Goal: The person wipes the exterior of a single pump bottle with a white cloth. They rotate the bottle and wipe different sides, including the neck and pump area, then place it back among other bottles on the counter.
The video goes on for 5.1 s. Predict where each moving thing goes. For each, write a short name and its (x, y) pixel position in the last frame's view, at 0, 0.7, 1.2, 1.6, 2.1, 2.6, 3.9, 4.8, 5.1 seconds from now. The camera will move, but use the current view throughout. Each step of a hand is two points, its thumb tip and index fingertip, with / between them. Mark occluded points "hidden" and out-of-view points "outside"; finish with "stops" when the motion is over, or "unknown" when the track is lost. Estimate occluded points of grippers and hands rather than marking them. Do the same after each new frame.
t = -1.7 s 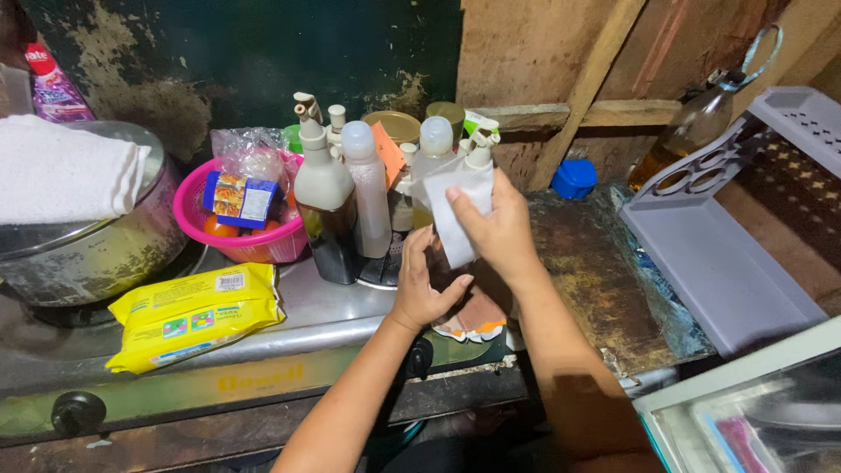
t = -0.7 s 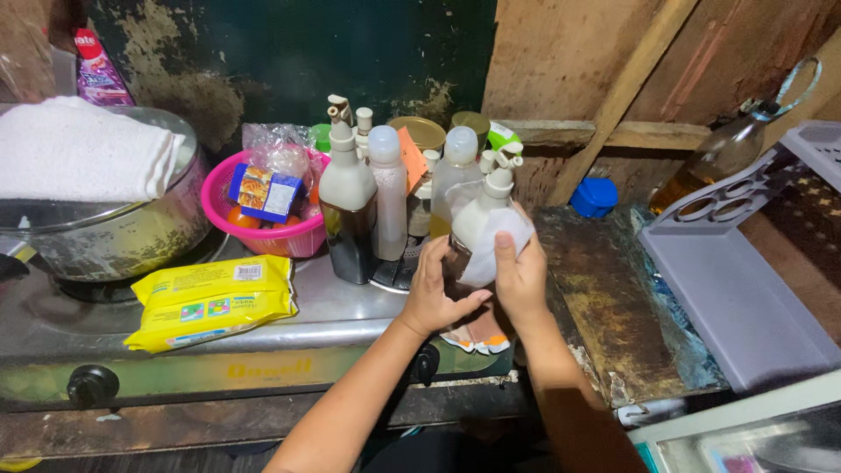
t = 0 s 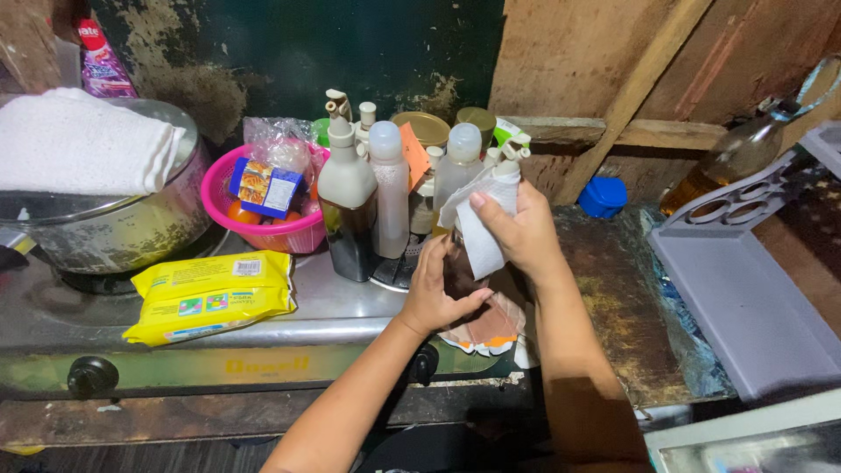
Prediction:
white wipe cloth: (480, 221) (495, 241) (478, 224) (480, 216) (502, 223) (499, 251) (479, 265) (471, 282) (475, 273)
left hand: (486, 296)/(452, 236) (483, 294)/(455, 239) (486, 293)/(454, 234) (487, 292)/(451, 236) (488, 292)/(451, 235) (490, 293)/(453, 237) (465, 284)/(452, 231) stops
right hand: (478, 200)/(477, 186) (488, 235)/(488, 191) (468, 216)/(492, 191) (492, 189)/(485, 175) (522, 188)/(493, 183) (527, 212)/(489, 203) (469, 257)/(506, 210) (450, 281)/(501, 240) (457, 266)/(507, 228)

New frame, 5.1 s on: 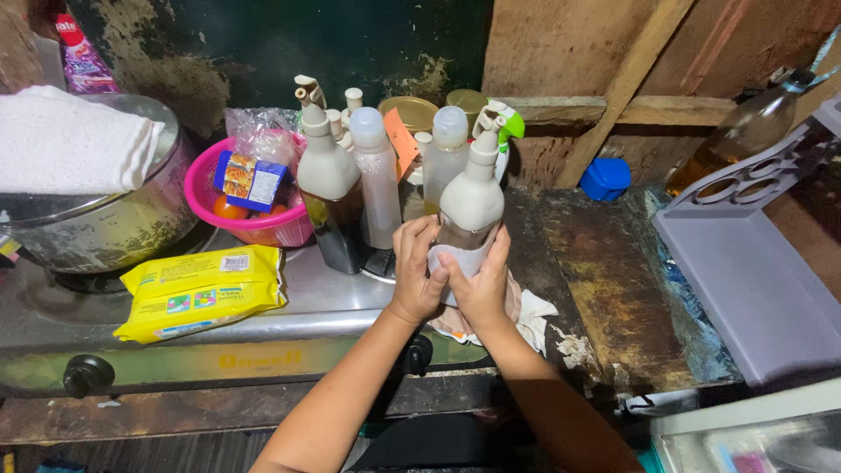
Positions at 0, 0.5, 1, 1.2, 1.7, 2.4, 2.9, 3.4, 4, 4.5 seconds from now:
white wipe cloth: (460, 261) (465, 235) (462, 249) (460, 254) (458, 276) (459, 258) (466, 234) (461, 197) (463, 242) (458, 272)
right hand: (441, 255)/(493, 215) (447, 226)/(500, 184) (448, 241)/(493, 200) (444, 248)/(488, 209) (442, 270)/(481, 232) (443, 249)/(485, 210) (445, 224)/(501, 180) (463, 177)/(474, 162) (445, 232)/(492, 189) (440, 267)/(478, 232)

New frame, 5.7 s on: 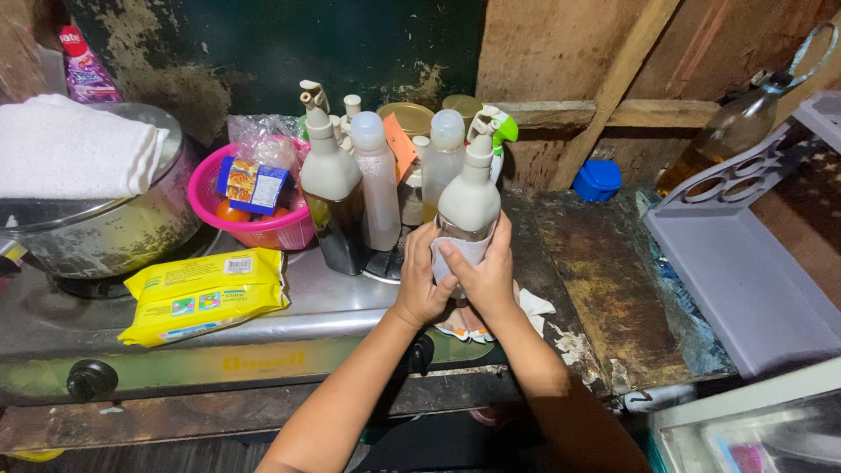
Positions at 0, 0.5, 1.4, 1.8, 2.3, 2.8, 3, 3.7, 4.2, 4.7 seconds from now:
white wipe cloth: (459, 255) (463, 221) (468, 210) (468, 235) (460, 256) (457, 275) (457, 280) (454, 277) (459, 229) (459, 210)
right hand: (442, 246)/(485, 202) (446, 215)/(487, 171) (456, 196)/(475, 166) (447, 224)/(488, 184) (442, 246)/(486, 205) (436, 272)/(474, 237) (438, 278)/(477, 244) (441, 268)/(478, 238) (441, 218)/(482, 172) (454, 185)/(469, 164)

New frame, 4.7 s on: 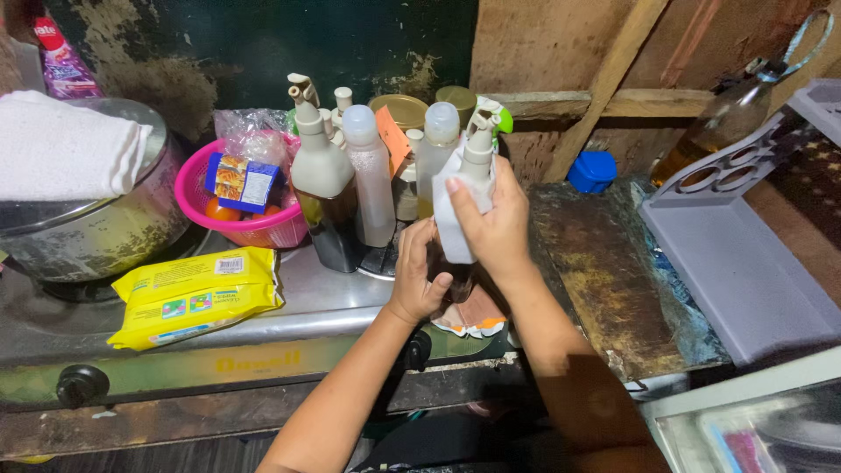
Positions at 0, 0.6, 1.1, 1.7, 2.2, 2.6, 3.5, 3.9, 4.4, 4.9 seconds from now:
white wipe cloth: (457, 206) (460, 198) (463, 229) (458, 250) (456, 265) (455, 280) (463, 224) (464, 205) (475, 214) (485, 235)
right hand: (452, 181)/(467, 159) (461, 179)/(467, 162) (446, 216)/(487, 175) (440, 240)/(487, 196) (438, 258)/(471, 227) (437, 274)/(470, 240) (452, 200)/(479, 167) (462, 165)/(464, 167) (487, 185)/(464, 171) (505, 209)/(471, 200)

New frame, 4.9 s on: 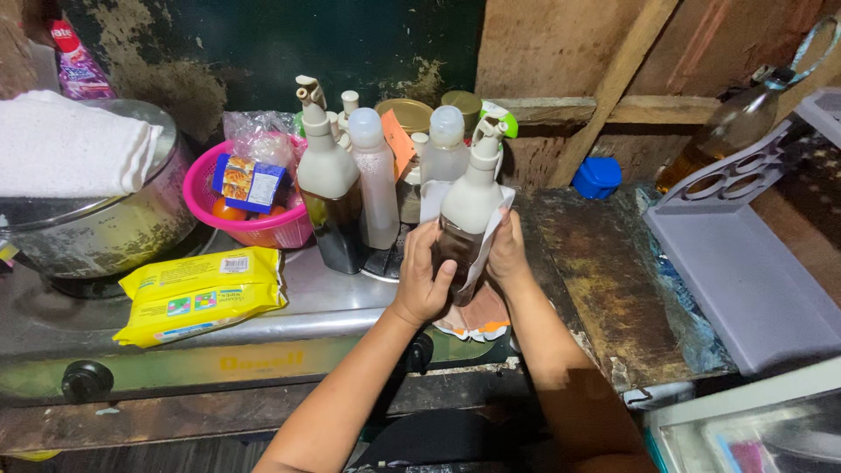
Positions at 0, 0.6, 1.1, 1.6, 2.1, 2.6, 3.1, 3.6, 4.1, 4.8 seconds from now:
white wipe cloth: (488, 236) (467, 271) (464, 290) (457, 272) (463, 239) (461, 255) (457, 276) (459, 286) (485, 262) (454, 268)
left hand: (454, 262)/(441, 225) (448, 258)/(437, 222) (446, 265)/(438, 224) (446, 264)/(438, 225) (445, 267)/(437, 224) (445, 268)/(435, 224) (445, 267)/(437, 225) (445, 267)/(435, 223) (446, 270)/(418, 219) (455, 282)/(447, 268)
right hand: (507, 211)/(474, 203) (463, 259)/(469, 226) (448, 279)/(469, 235) (444, 261)/(474, 226) (446, 226)/(481, 184) (441, 241)/(480, 199) (443, 265)/(472, 237) (443, 270)/(473, 237) (506, 236)/(506, 215) (466, 247)/(474, 239)

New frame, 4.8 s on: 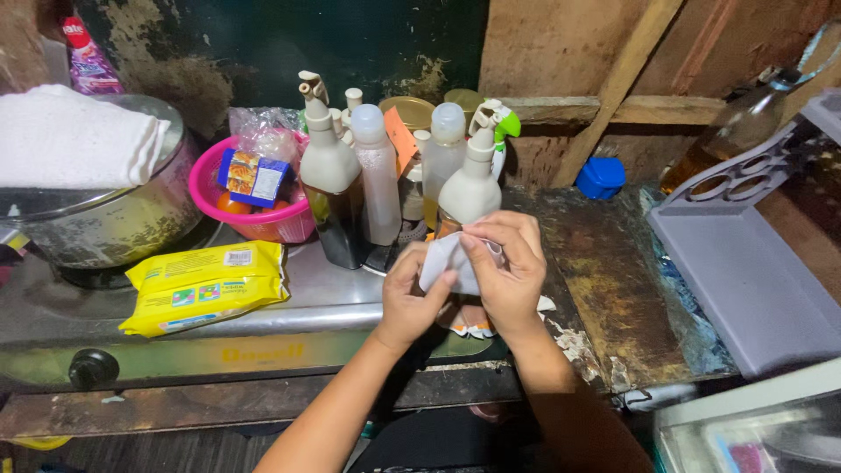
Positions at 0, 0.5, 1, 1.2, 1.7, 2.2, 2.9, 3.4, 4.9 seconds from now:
white wipe cloth: (452, 261) (377, 239) (435, 237) (433, 246) (433, 249) (442, 247) (429, 278) (436, 252) (439, 246)
left hand: (453, 276)/(446, 262) (353, 238)/(352, 224) (442, 268)/(447, 225) (439, 276)/(444, 236) (439, 252)/(433, 225) (442, 242)/(444, 227) (432, 270)/(437, 250) (436, 247)/(438, 231) (435, 241)/(433, 199)
right hand: (464, 241)/(472, 233) (469, 260)/(491, 216) (469, 263)/(489, 220) (468, 262)/(489, 219) (466, 263)/(489, 222) (461, 263)/(494, 222) (452, 264)/(487, 221) (451, 263)/(488, 225) (443, 276)/(461, 240)

